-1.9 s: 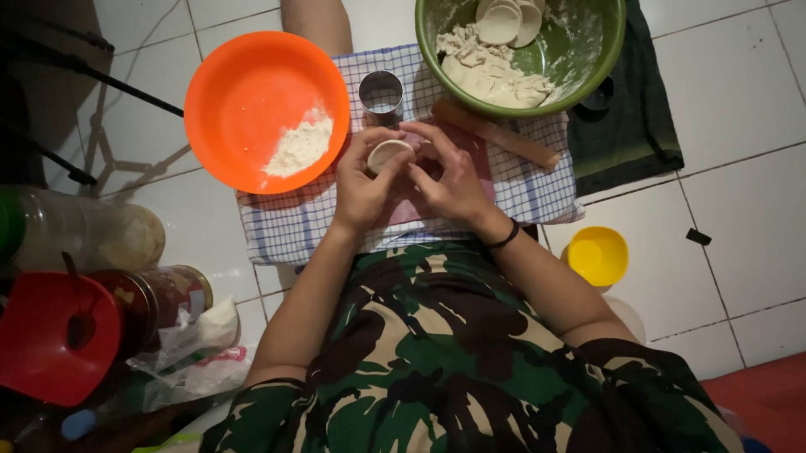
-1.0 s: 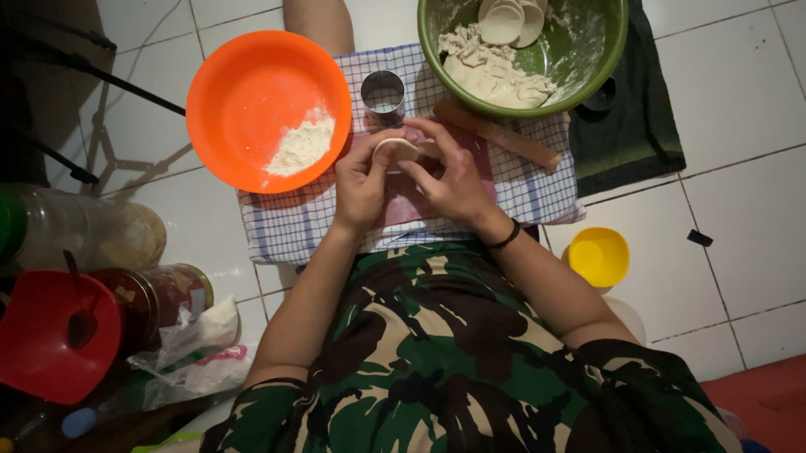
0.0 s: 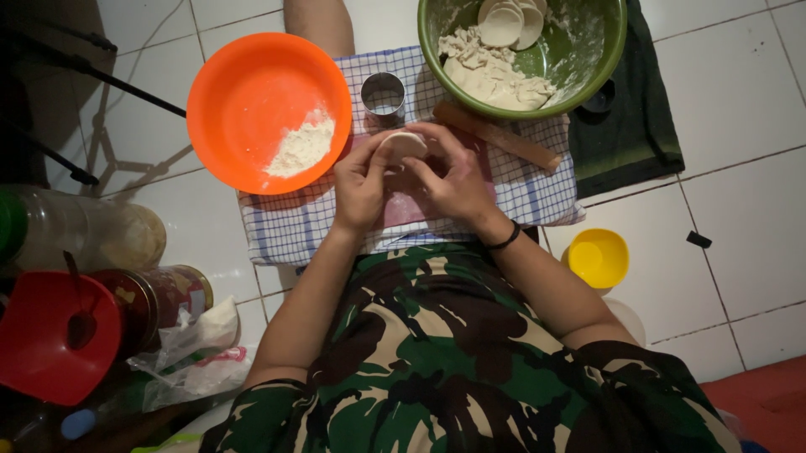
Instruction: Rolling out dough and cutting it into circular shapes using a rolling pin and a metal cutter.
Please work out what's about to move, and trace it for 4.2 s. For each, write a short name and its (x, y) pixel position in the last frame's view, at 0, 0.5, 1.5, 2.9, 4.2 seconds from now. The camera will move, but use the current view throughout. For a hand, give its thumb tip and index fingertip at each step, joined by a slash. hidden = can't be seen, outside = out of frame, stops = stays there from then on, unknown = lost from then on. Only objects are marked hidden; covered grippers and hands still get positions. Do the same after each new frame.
round white dough disc: (403, 146) (405, 143) (405, 151) (398, 154) (391, 164)
left hand: (390, 143)/(401, 128) (392, 144)/(400, 119) (394, 147)/(403, 126) (394, 146)/(411, 146) (411, 161)/(405, 150)
right hand: (396, 162)/(399, 123) (399, 161)/(404, 127) (394, 167)/(398, 125) (394, 168)/(395, 126) (400, 183)/(395, 125)

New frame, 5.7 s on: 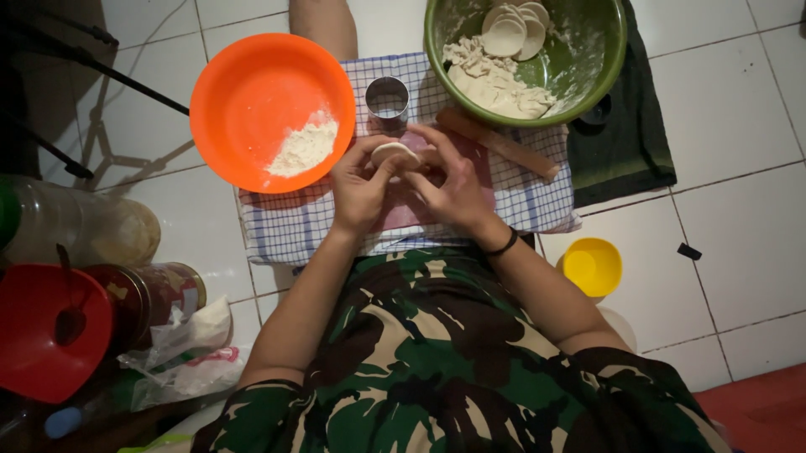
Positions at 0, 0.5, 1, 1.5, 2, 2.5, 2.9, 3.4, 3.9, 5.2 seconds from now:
left hand: (405, 156)/(397, 135) (424, 168)/(407, 133) (415, 161)/(404, 148) (402, 154)/(399, 149) (408, 158)/(404, 153) (406, 154)/(397, 136) (403, 155)/(402, 151) (402, 159)/(400, 162) (406, 159)/(405, 166) (407, 161)/(400, 152)
right hand: (401, 178)/(405, 126) (403, 183)/(394, 128) (405, 177)/(403, 127) (400, 175)/(399, 131) (406, 171)/(414, 132) (408, 162)/(419, 123) (396, 177)/(402, 127) (406, 163)/(412, 133) (405, 176)/(407, 175) (407, 180)/(401, 141)

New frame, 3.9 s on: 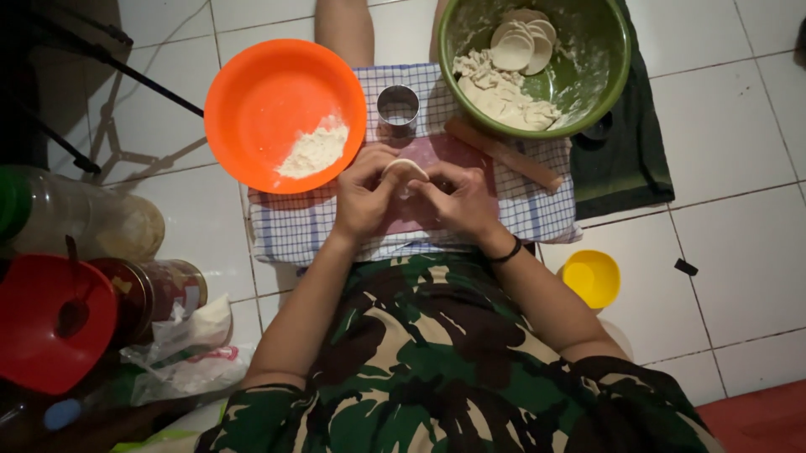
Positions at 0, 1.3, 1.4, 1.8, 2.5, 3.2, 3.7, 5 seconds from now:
round white dough disc: (404, 172) (410, 172) (416, 165) (421, 164) (411, 171) (406, 166) (408, 171) (417, 164)
left hand: (412, 166)/(411, 173) (412, 168)/(406, 160) (420, 166)/(413, 156) (429, 166)/(423, 161) (418, 167)/(417, 150) (421, 164)/(412, 153) (433, 173)/(420, 146) (427, 169)/(425, 146)
right hand: (410, 183)/(412, 182) (412, 186)/(408, 148) (420, 176)/(423, 138) (432, 176)/(430, 151) (413, 191)/(409, 146) (420, 182)/(414, 141) stops

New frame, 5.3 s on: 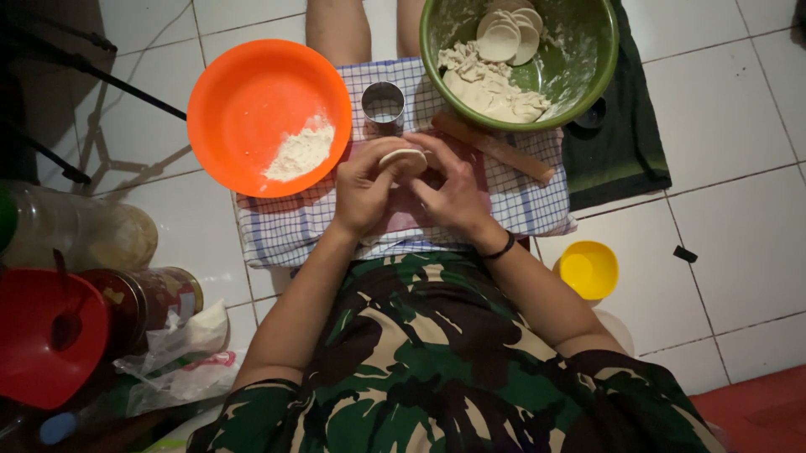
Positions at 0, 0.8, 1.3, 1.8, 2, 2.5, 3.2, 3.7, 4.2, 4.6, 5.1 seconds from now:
left hand: (407, 159)/(412, 149) (413, 162)/(411, 153) (415, 165)/(410, 150) (416, 164)/(406, 142) (422, 171)/(408, 137) (414, 166)/(400, 136) (399, 156)/(402, 151) (396, 154)/(401, 156) (396, 148)/(396, 152) (400, 154)/(400, 158) (391, 150)/(395, 154)
right hand: (401, 184)/(396, 135) (408, 179)/(402, 135) (410, 182)/(401, 135) (412, 178)/(399, 134) (411, 179)/(398, 136) (406, 180)/(397, 136) (409, 160)/(417, 124) (395, 176)/(402, 130) (415, 163)/(424, 123) (392, 178)/(402, 131) (398, 177)/(400, 173)

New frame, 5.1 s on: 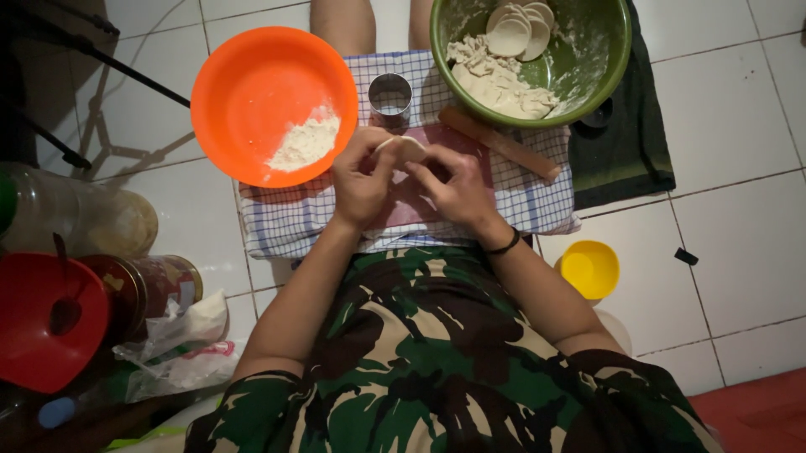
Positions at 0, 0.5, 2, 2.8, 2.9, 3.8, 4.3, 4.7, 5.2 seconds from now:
left hand: (397, 141)/(401, 146) (404, 146)/(407, 156) (412, 152)/(408, 139) (404, 147)/(401, 148) (403, 146)/(400, 147) (405, 150)/(405, 146) (401, 145)/(405, 153) (401, 145)/(407, 157) (411, 154)/(410, 158)

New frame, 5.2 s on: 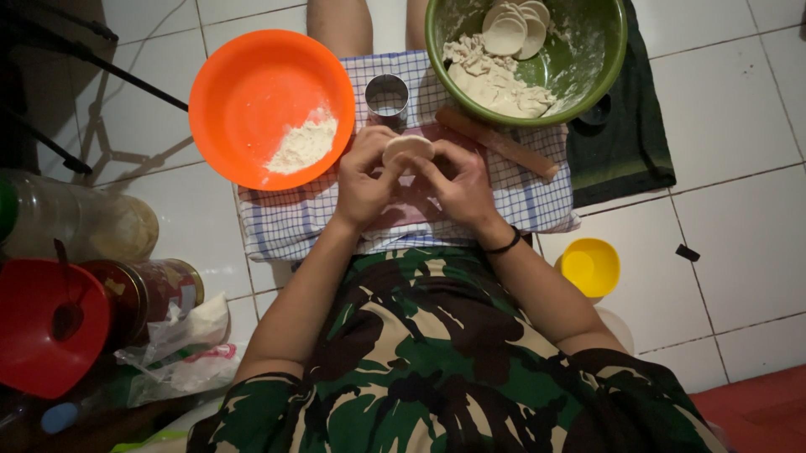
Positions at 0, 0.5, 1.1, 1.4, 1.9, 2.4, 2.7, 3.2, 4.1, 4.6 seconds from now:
left hand: (410, 153)/(409, 157) (391, 142)/(401, 150) (398, 144)/(407, 167) (401, 148)/(410, 154) (401, 147)/(411, 158) (396, 145)/(408, 157) (407, 149)/(410, 155) (410, 149)/(408, 145) (412, 153)/(408, 157) (403, 151)/(406, 154)
right hand: (409, 162)/(413, 165) (403, 173)/(403, 163) (404, 168)/(406, 168) (410, 170)/(409, 167) (404, 170)/(405, 170) (407, 170)/(407, 163) (407, 166)/(407, 160) (419, 160)/(417, 157) (416, 176)/(407, 162) (420, 166)/(415, 159)

